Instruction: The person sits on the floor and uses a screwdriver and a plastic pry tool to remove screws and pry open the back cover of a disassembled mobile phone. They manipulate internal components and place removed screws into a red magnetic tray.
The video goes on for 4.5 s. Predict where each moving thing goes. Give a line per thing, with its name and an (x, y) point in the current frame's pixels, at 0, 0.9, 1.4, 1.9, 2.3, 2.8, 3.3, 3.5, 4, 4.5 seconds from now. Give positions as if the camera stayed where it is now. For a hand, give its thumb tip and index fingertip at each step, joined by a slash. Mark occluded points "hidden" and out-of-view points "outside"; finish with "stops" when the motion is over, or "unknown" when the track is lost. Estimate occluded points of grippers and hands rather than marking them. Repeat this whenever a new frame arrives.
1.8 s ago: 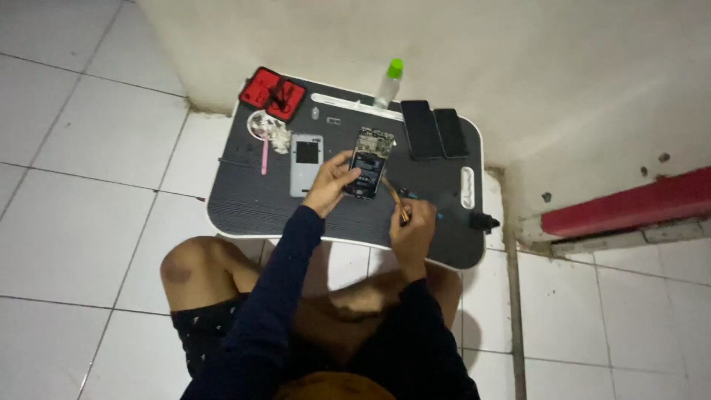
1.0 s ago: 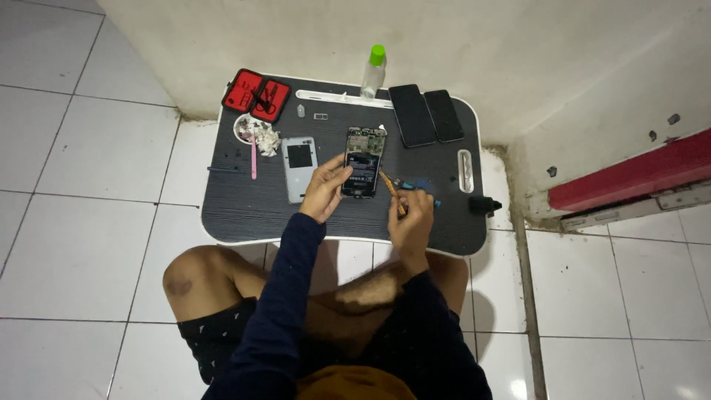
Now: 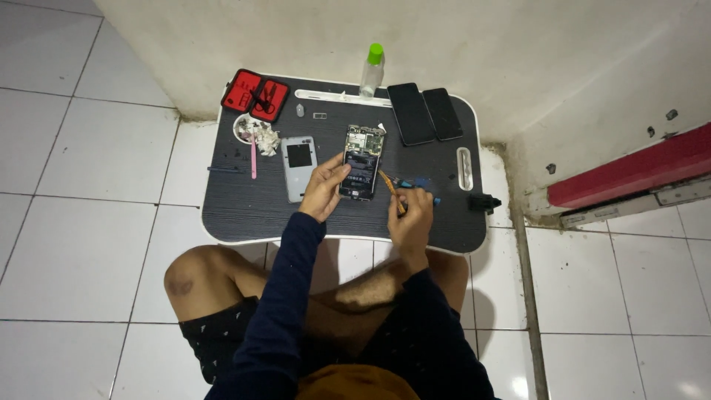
left hand: (351, 167)/(354, 149) (345, 165)/(346, 150) (347, 164)/(350, 149) (343, 166)/(345, 153) (349, 166)/(350, 151) (349, 166)/(349, 151) (358, 166)/(353, 148) (367, 170)/(362, 152) (367, 171)/(365, 152) (368, 172)/(368, 154)
right hand: (396, 199)/(396, 196) (397, 198)/(395, 194) (396, 198)/(395, 195) (396, 198)/(396, 195) (397, 198)/(396, 196) (397, 198)/(396, 196) (400, 198)/(400, 195) (398, 200)/(401, 196) (368, 170)/(377, 149) (372, 170)/(374, 150)

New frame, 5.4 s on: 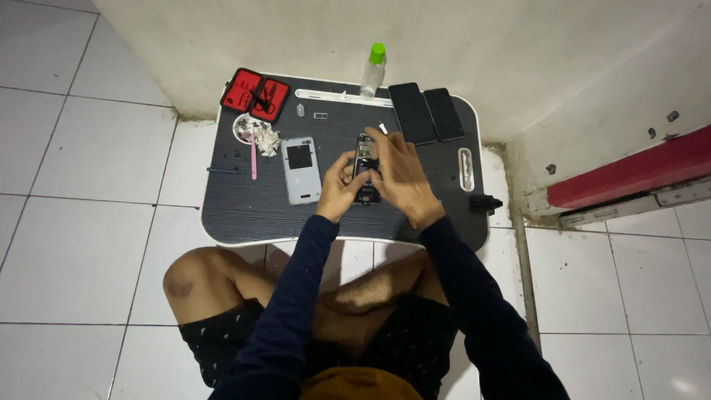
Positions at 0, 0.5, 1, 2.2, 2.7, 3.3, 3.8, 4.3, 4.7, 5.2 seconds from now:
black phone battery: (368, 179) (369, 179) (368, 188) (353, 165) (271, 194) stops
left hand: (368, 172)/(367, 154) (370, 174)/(369, 156) (361, 166)/(367, 154) (361, 174)/(358, 154) (373, 169)/(371, 155) (351, 160)/(355, 149) (349, 160)/(353, 149) (349, 162)/(354, 153) stops
right hand: (374, 173)/(367, 132) (373, 170)/(364, 138) (371, 163)/(358, 144) (358, 146)/(353, 142) (263, 176)/(259, 174) (367, 205)/(382, 184) stops

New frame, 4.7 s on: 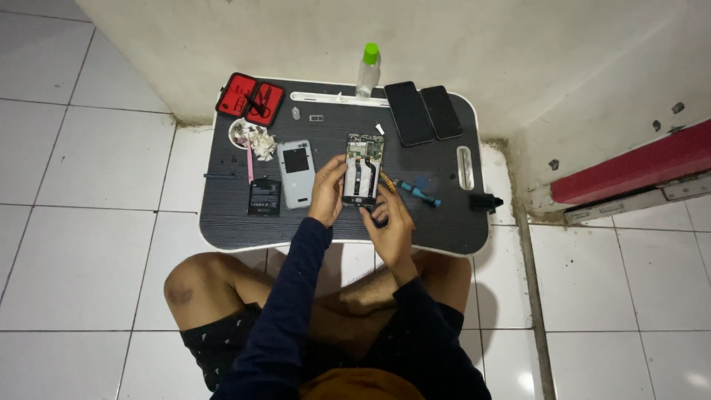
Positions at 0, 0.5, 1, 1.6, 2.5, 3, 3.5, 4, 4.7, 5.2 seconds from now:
blue and black screwdriver: (416, 192) (416, 192) (416, 192) (416, 192) (416, 192) (416, 192) (416, 192) (422, 188) (398, 181) (403, 200)
right hand: (364, 210)/(379, 188) (364, 210)/(379, 188) (360, 165)/(362, 140) (373, 197)/(368, 194) (371, 223)/(362, 226) (370, 223)/(366, 223) (391, 211)/(388, 203) (423, 191)/(426, 185) (396, 185)/(400, 179) (404, 202)/(404, 194)

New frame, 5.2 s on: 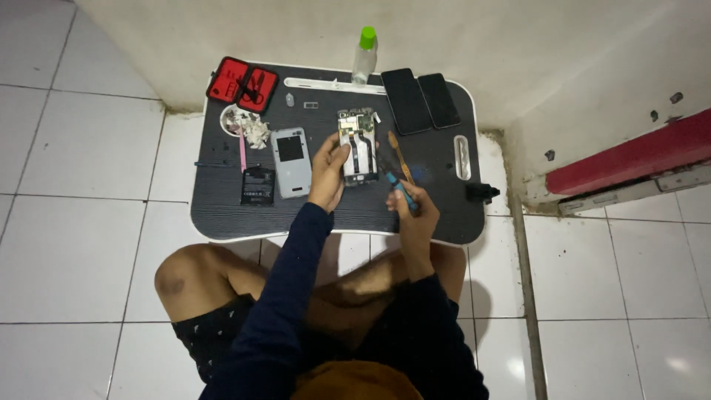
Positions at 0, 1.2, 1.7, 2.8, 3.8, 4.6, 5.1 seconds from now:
blue and black screwdriver: (400, 189) (393, 182) (384, 185) (379, 167) (370, 164) stops
right hand: (401, 191)/(401, 183) (389, 182)/(391, 176) (378, 186)/(381, 179) (376, 169)/(378, 160) (367, 167)/(368, 166) (369, 157)/(373, 158) (369, 166)/(364, 150)

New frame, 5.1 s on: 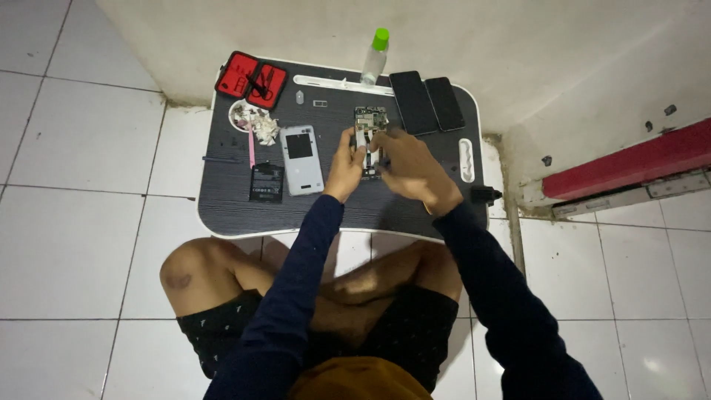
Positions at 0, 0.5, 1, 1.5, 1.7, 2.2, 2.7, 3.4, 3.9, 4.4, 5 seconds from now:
blue and black screwdriver: (383, 162) (384, 165) (384, 168) (386, 165) (387, 164) (387, 163) (384, 162) (387, 163) (389, 164) (388, 168) (406, 177)
right hand: (379, 167)/(375, 150) (381, 154)/(381, 152) (375, 171)/(375, 150) (381, 163)/(385, 165) (370, 166)/(381, 150) (377, 164)/(381, 163) (376, 161)/(382, 156) (381, 156)/(385, 161) (376, 173)/(383, 159) (382, 171)/(384, 164) (396, 176)/(400, 173)

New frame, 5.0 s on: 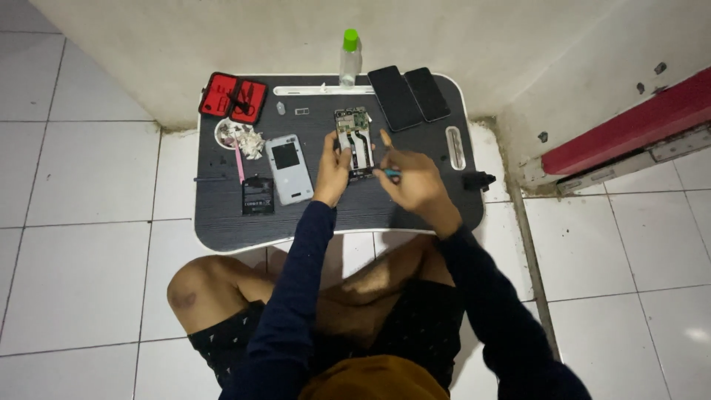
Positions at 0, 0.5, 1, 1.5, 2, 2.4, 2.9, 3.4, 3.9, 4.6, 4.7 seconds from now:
blue and black screwdriver: (389, 172) (398, 189) (397, 190) (396, 192) (389, 177) (384, 171) (378, 164) (372, 157) stops
right hand: (379, 172)/(382, 169) (385, 187)/(392, 183) (384, 186)/(391, 184) (384, 188)/(391, 185) (377, 175)/(386, 173) (372, 156)/(378, 159) (370, 157)/(379, 161) (368, 159)/(370, 154) (368, 150)/(377, 160) (371, 157)/(368, 150) (378, 157)/(367, 148)

